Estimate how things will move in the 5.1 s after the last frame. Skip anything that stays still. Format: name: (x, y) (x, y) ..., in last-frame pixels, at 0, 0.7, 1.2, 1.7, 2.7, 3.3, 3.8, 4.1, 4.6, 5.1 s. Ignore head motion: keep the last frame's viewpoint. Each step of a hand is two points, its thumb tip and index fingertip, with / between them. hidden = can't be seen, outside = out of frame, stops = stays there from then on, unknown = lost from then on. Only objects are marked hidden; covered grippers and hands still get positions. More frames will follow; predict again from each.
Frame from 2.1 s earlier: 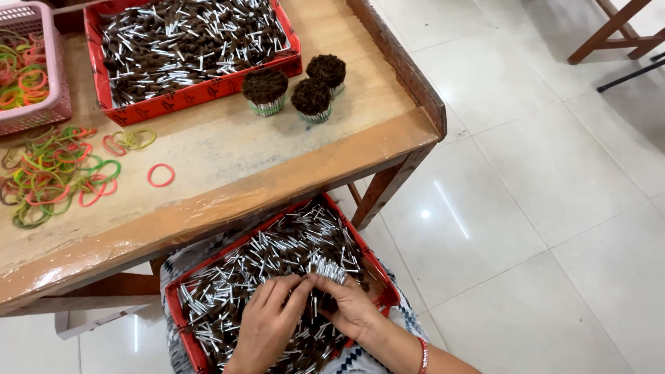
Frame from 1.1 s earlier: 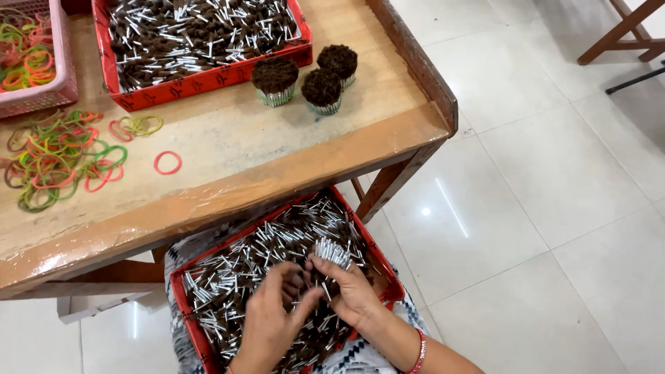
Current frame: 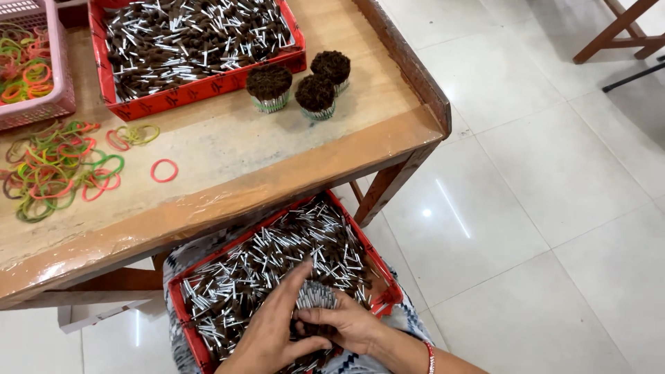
bundle of small silver-stemmed brown brushes: (316, 306) (356, 291) (336, 283) (329, 285) (326, 285) (332, 274) (318, 312) (323, 327) (354, 284) (337, 283)
left hand: (319, 329)/(308, 271) (329, 247)/(333, 240) (316, 319)/(333, 295) (319, 298)/(315, 260) (328, 309)/(320, 252) (292, 304)/(290, 294) (322, 344)/(317, 280) (327, 355)/(330, 295) (306, 254)/(310, 248) (307, 324)/(324, 295)
right hand: (309, 313)/(303, 303) (346, 291)/(341, 288) (329, 283)/(324, 277) (316, 299)/(315, 283) (317, 285)/(310, 276) (318, 273)/(316, 265) (306, 323)/(299, 297) (315, 336)/(303, 312) (345, 282)/(342, 277) (325, 285)/(321, 276)

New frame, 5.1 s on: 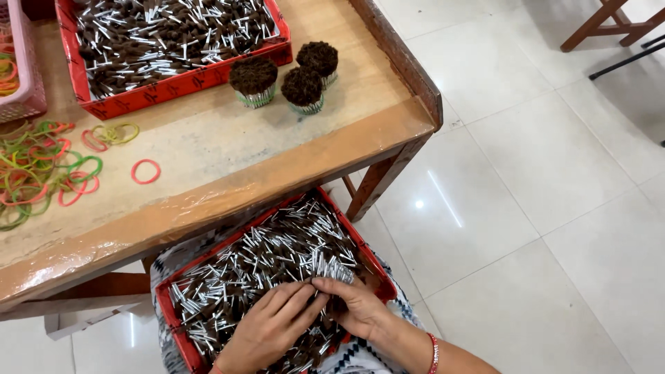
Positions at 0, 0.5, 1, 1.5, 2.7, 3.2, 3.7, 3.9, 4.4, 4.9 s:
bundle of small silver-stemmed brown brushes: (332, 280) (327, 282) (328, 281) (331, 267) (329, 267) (318, 283) (313, 307) (317, 313) (329, 298) (337, 286)
left hand: (302, 324)/(319, 294) (313, 286)/(311, 256) (295, 279)/(293, 270) (308, 288)/(298, 276) (313, 302)/(298, 285) (294, 294)/(293, 275) (323, 343)/(314, 269) (319, 345)/(323, 292) (282, 264)/(283, 239) (282, 266)/(286, 253)
right hand: (321, 283)/(316, 274) (314, 295)/(312, 282) (316, 287)/(313, 273) (323, 264)/(315, 263) (318, 264)/(311, 264) (305, 300)/(301, 285) (301, 326)/(293, 302) (303, 333)/(300, 291) (313, 319)/(312, 304) (328, 279)/(322, 278)

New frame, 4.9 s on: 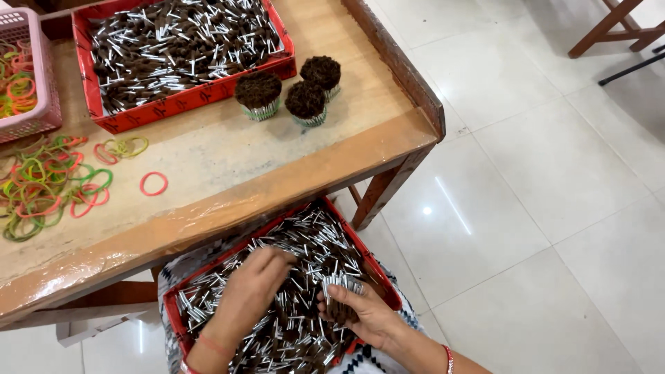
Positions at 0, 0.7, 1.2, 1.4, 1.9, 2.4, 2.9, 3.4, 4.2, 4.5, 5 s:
bundle of small silver-stemmed brown brushes: (341, 295) (339, 284) (332, 297) (321, 316) (327, 313) (354, 315) (374, 297) (348, 290) (341, 285) (342, 280) (332, 289)
left hand: (286, 275)/(290, 262) (328, 322)/(312, 298) (307, 306)/(302, 294) (310, 293)/(312, 277) (333, 344)/(327, 286) (337, 288)/(341, 263) (344, 254)/(347, 250) (325, 329)/(340, 306) (309, 299)/(308, 287) (309, 306)/(307, 296) (303, 294)/(299, 278)
right hand: (332, 287)/(326, 287) (328, 285)/(325, 279) (317, 316)/(315, 294) (308, 341)/(304, 309) (317, 325)/(309, 304) (338, 339)/(337, 324) (361, 304)/(361, 295) (338, 290)/(333, 282) (328, 288)/(325, 273) (332, 281)/(330, 272) (320, 299)/(317, 281)

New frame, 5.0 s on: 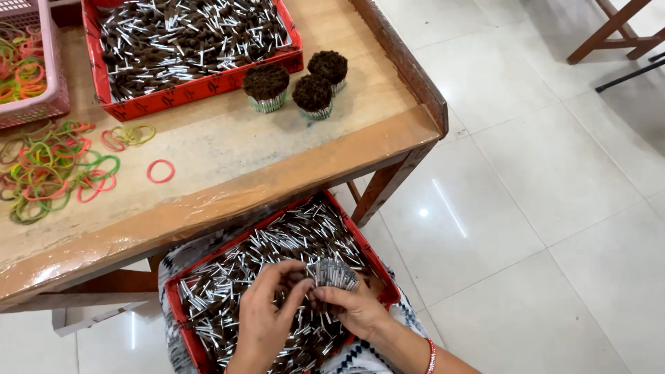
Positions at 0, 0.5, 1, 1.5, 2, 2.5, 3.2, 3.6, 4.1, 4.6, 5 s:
bundle of small silver-stemmed brown brushes: (332, 280) (329, 281) (328, 279) (327, 287) (326, 293) (340, 294) (347, 282) (338, 277) (339, 279) (333, 281) (331, 281)
left hand: (304, 284)/(301, 268) (301, 295)/(297, 279) (304, 311)/(306, 296) (302, 294)/(300, 281) (326, 325)/(317, 267) (324, 286)/(328, 253) (315, 284)/(324, 264) (315, 302)/(317, 273) (300, 278)/(301, 255) (308, 295)/(318, 271) (311, 304)/(308, 281)
right hand: (321, 290)/(318, 273) (325, 285)/(318, 280) (319, 290)/(316, 275) (316, 299)/(311, 282) (315, 305)/(311, 281) (329, 313)/(323, 297) (344, 274)/(337, 271) (328, 284)/(326, 269) (325, 292)/(322, 275) (319, 295)/(320, 273) (315, 297)/(318, 273)

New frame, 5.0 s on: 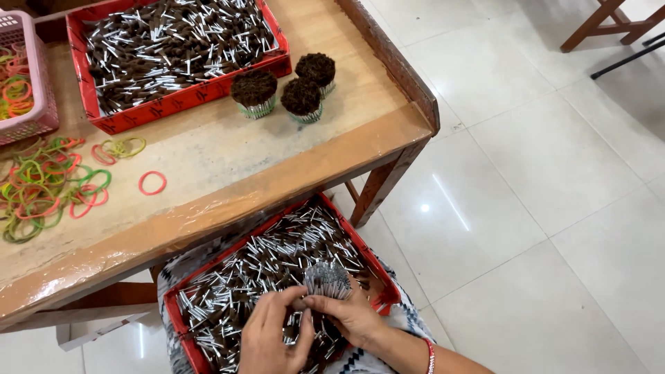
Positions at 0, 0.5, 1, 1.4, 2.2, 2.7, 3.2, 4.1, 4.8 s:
left hand: (305, 309)/(302, 287) (302, 290)/(301, 262) (304, 314)/(306, 296) (302, 317)/(312, 292) (298, 308)/(295, 294) (301, 296)/(296, 282) (291, 301)/(285, 290) (302, 327)/(300, 305) (338, 349)/(345, 299)
right hand: (311, 302)/(314, 278) (315, 301)/(312, 281) (318, 274)/(312, 273) (315, 275)/(310, 273) (315, 274)/(310, 273) (315, 276)/(308, 273) (312, 282)/(307, 274) (310, 292)/(303, 285) (320, 333)/(309, 313)

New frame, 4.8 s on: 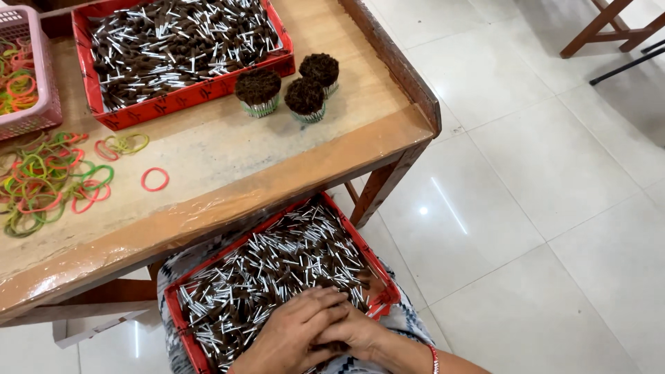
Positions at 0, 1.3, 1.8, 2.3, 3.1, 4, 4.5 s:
bundle of small silver-stemmed brown brushes: hidden (346, 279) (338, 290) (334, 286) (327, 285) (333, 302) (331, 299)
left hand: (335, 353)/(343, 303) (324, 309)/(337, 287) (332, 317)/(314, 257) (311, 298)/(319, 267) (310, 331)/(313, 306) (342, 340)/(338, 278) (324, 304)/(323, 267)
right hand: (317, 337)/(306, 317) (339, 278)/(332, 269) (326, 300)/(323, 277) (322, 308)/(317, 280) (322, 298)/(318, 281) (317, 319)/(313, 284) (325, 324)/(318, 297)

